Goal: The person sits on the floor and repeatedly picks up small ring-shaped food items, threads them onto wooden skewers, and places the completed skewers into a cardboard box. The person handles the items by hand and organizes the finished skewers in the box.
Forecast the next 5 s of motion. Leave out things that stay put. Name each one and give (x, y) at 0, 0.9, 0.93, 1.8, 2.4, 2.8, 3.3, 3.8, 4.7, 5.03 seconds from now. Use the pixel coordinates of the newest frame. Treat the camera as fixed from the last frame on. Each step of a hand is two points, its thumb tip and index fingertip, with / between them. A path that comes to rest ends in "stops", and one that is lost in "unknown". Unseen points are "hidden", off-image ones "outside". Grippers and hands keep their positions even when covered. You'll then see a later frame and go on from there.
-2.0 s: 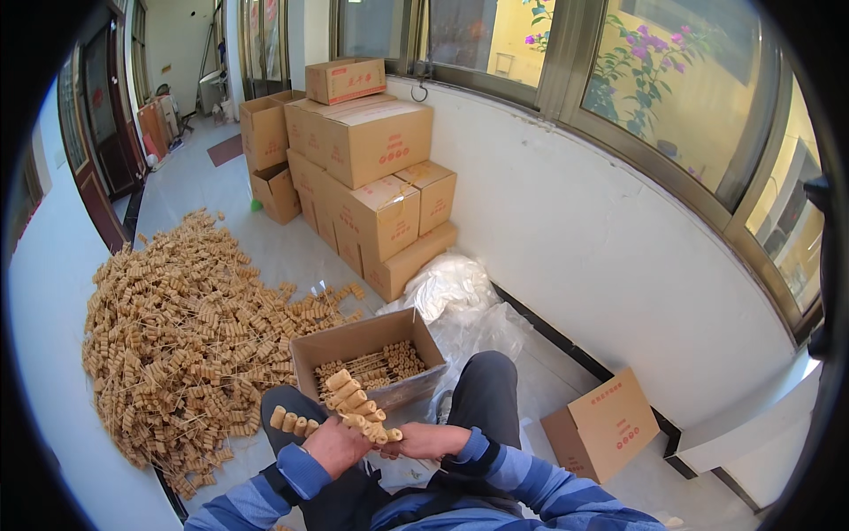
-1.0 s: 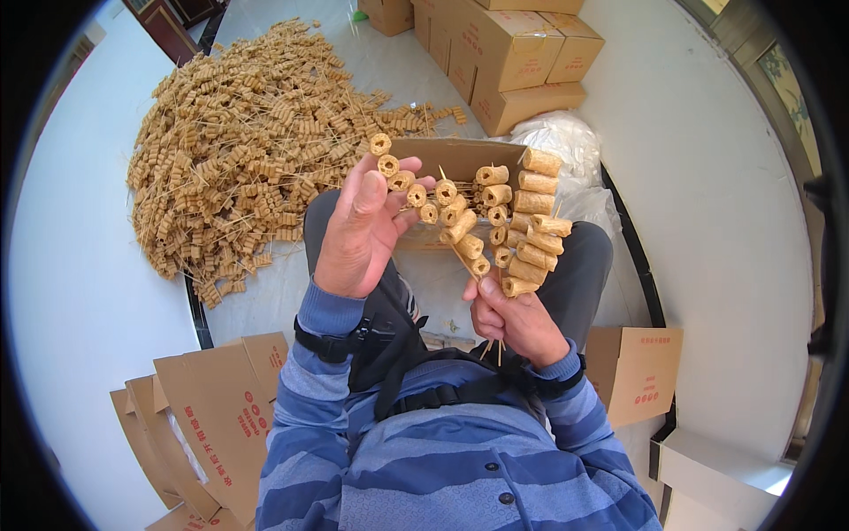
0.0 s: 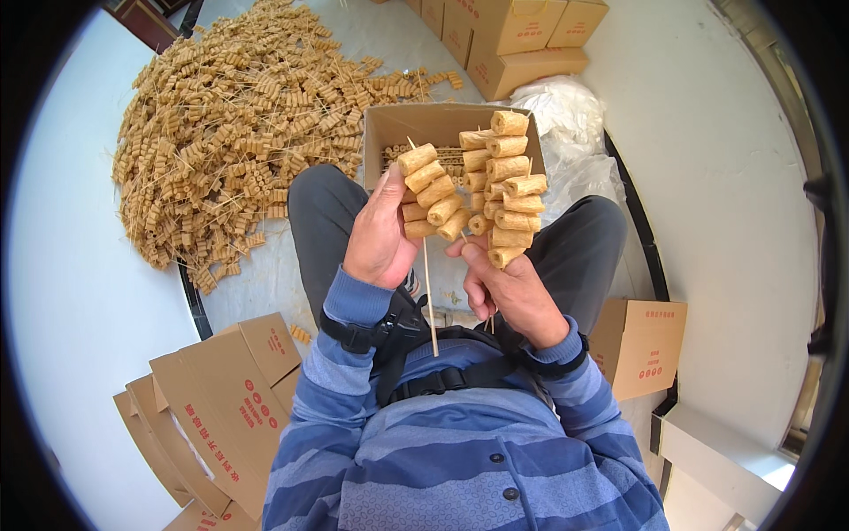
bunch of tan food-roll skewers: (475, 190) (453, 194) (454, 194) (424, 207) (416, 213) (416, 219) (416, 217) (406, 219) (395, 221) (408, 226)
left hand: (390, 161)/(427, 155) (349, 169)/(397, 166) (354, 171)/(401, 165) (340, 185)/(386, 168) (349, 190)/(397, 169) (347, 193)/(403, 178) (358, 195)/(414, 176) (346, 199)/(399, 173) (352, 205)/(404, 186) (374, 201)/(425, 181)
right hand: (469, 247)/(452, 256) (495, 232)/(456, 268) (493, 234)/(454, 272) (470, 244)/(455, 272) (455, 269)/(441, 272) (451, 265)/(440, 279) (475, 223)/(485, 214) (453, 238)/(460, 236) (377, 273)/(403, 200) (385, 282)/(415, 182)

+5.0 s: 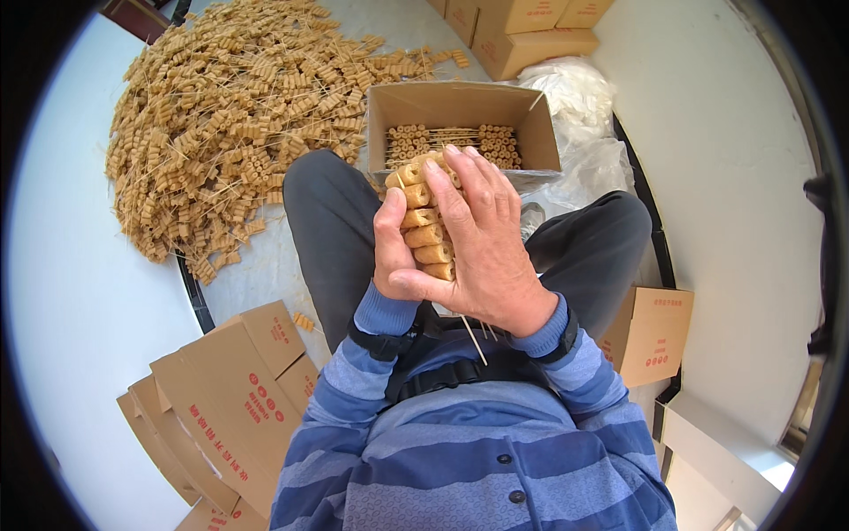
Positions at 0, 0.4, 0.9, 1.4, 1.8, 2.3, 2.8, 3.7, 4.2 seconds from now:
bunch of tan food-roll skewers: (422, 215) (432, 227) (432, 224) (427, 207) (411, 169) (482, 120) (461, 134) (452, 147) (453, 151)
left hand: (383, 187)/(439, 165) (399, 188)/(457, 163) (392, 187)/(455, 165) (415, 228)/(444, 180) (401, 175)/(419, 140) (473, 139)/(495, 90) (455, 151)/(483, 119) (451, 164)/(468, 127) (452, 156)/(454, 139)
right hand: (398, 277)/(432, 167) (402, 296)/(424, 167) (407, 270)/(435, 164) (427, 255)/(442, 180) (424, 262)/(456, 169) (460, 213)/(473, 174) (463, 234)/(463, 214) (454, 255)/(451, 233) (448, 257)/(449, 235)

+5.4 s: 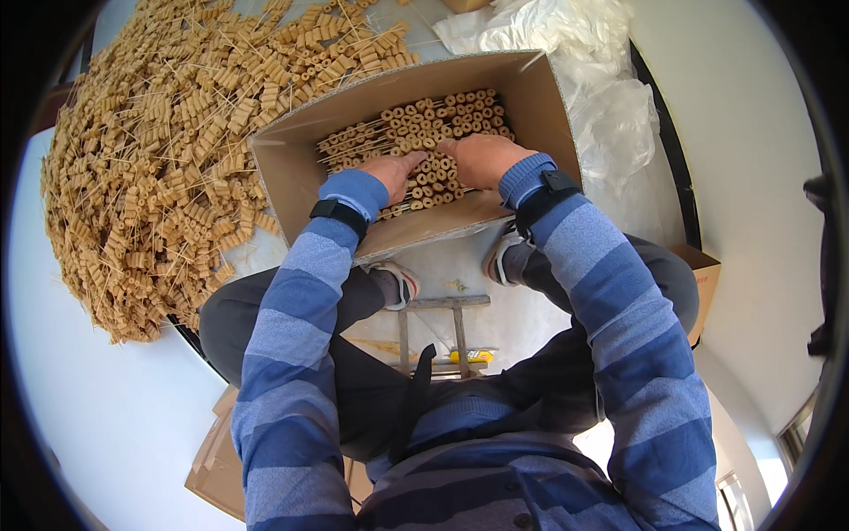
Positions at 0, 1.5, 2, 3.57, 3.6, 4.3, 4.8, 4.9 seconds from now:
second bunch of tan food-roll skewers: hidden hidden hidden hidden hidden (183, 145) (91, 219) (84, 238)
left hand: (402, 183)/(419, 157) (233, 316)/(236, 302) (215, 196)/(193, 167) (255, 152)/(242, 146) (254, 150)/(242, 145) (189, 148)/(185, 147) (109, 223)/(104, 217) (133, 263)/(118, 257)
right hand: (469, 169)/(449, 153) (489, 219)/(487, 210) (491, 222)/(479, 213) (484, 236)/(467, 221) (484, 237)/(467, 221) (471, 233)/(459, 221) (373, 267)/(365, 233) (333, 252)/(324, 253)

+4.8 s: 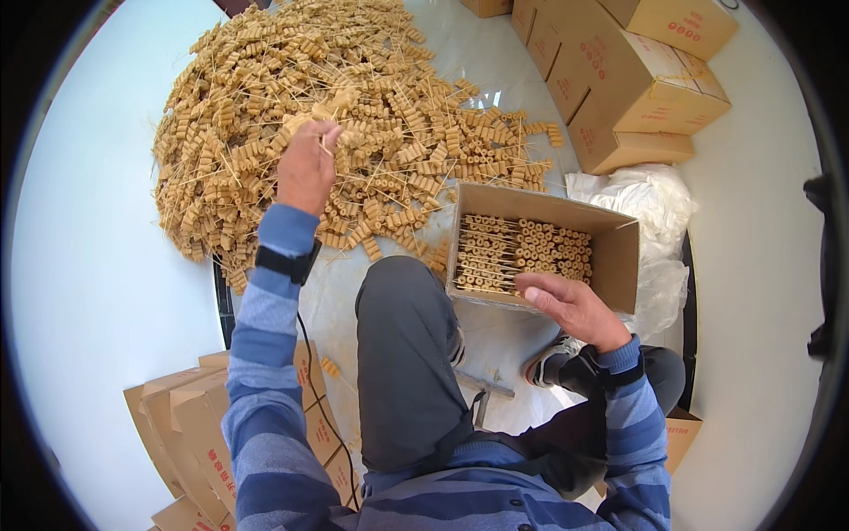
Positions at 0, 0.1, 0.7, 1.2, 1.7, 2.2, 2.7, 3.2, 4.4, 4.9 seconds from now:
second bunch of tan food-roll skewers: (322, 115) (358, 122) (571, 246) (525, 318) (474, 383) (444, 384) (421, 397) (453, 397) (449, 393) (430, 409)
left hand: (335, 134)/(332, 127) (376, 180)/(381, 164) (515, 378)/(541, 363) (413, 391)/(422, 333) (397, 397)/(440, 347) (338, 394)/(379, 377) (336, 396)/(381, 360) (343, 392)/(385, 357) (380, 379)/(439, 364) (359, 395)/(432, 363)
right hand: (532, 297)/(520, 281) (538, 271)/(504, 275) (537, 311)/(501, 328) (531, 373)/(512, 400) (479, 428)/(459, 444) (468, 426)/(450, 430) (457, 440)/(465, 419) (483, 430)/(461, 437) (490, 411)/(475, 427) (463, 433)/(456, 455)

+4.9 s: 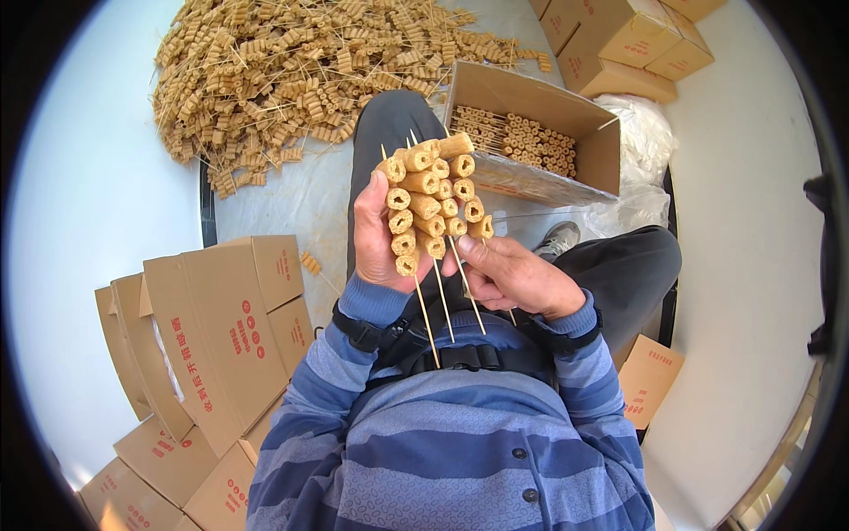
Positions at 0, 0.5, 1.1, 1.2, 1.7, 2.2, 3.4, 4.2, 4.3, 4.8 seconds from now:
second bunch of tan food-roll skewers: (431, 199) (417, 192) (421, 170) (425, 166) (523, 136) (570, 135) (618, 150) (567, 192) (567, 188) (586, 133)
single tan food-roll skewer: hidden hidden hidden hidden hidden (369, 111) (494, 58) (537, 133) (540, 141) hidden
left hand: (360, 171)/(435, 151) (346, 169)/(424, 144) (390, 169)/(424, 131) (396, 173)/(422, 129) (346, 92)/(364, 74) (379, 130)/(361, 108) (488, 61)/(487, 49) (530, 137)/(546, 126) (529, 147)/(544, 136) (461, 88)/(461, 62)
right hand: (464, 237)/(454, 275) (474, 229)/(472, 209) (409, 218)/(466, 142) (415, 212)/(465, 143) (540, 130)/(514, 124) (594, 125)/(569, 126) (634, 181)/(586, 116) (592, 236)/(555, 150) (591, 230)/(558, 148) (585, 167)/(590, 113)

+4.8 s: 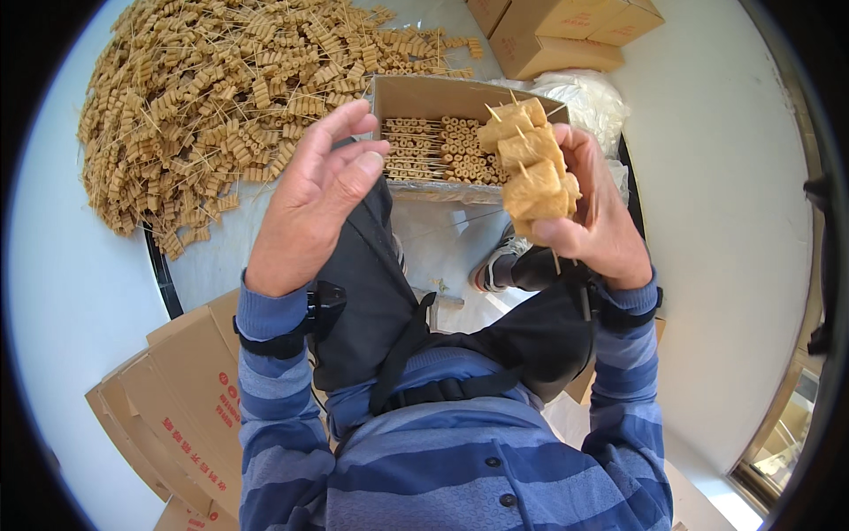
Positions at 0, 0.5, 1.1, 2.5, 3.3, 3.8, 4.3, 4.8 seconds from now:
second bunch of tan food-roll skewers: (533, 170) (417, 141) (407, 165) hidden hidden hidden (401, 161) (401, 161)
small bunch of tan food-roll skewers: hidden hidden hidden (263, 94) (263, 94) (269, 89) (251, 82) (219, 25)
left hand: (369, 153)/(368, 105) (266, 89)/(270, 74) (277, 152)/(274, 140) (242, 137)/(221, 142) (234, 106)/(239, 115) (268, 98)/(265, 119) (236, 105)/(245, 111) (211, 71)/(230, 84)
right hand: (535, 222)/(536, 138) (432, 172)/(439, 137) (415, 201)/(410, 164) (415, 162)/(417, 137) (476, 180)/(473, 156) (482, 196)/(475, 175) (479, 188)/(474, 167) (429, 151)/(405, 166)

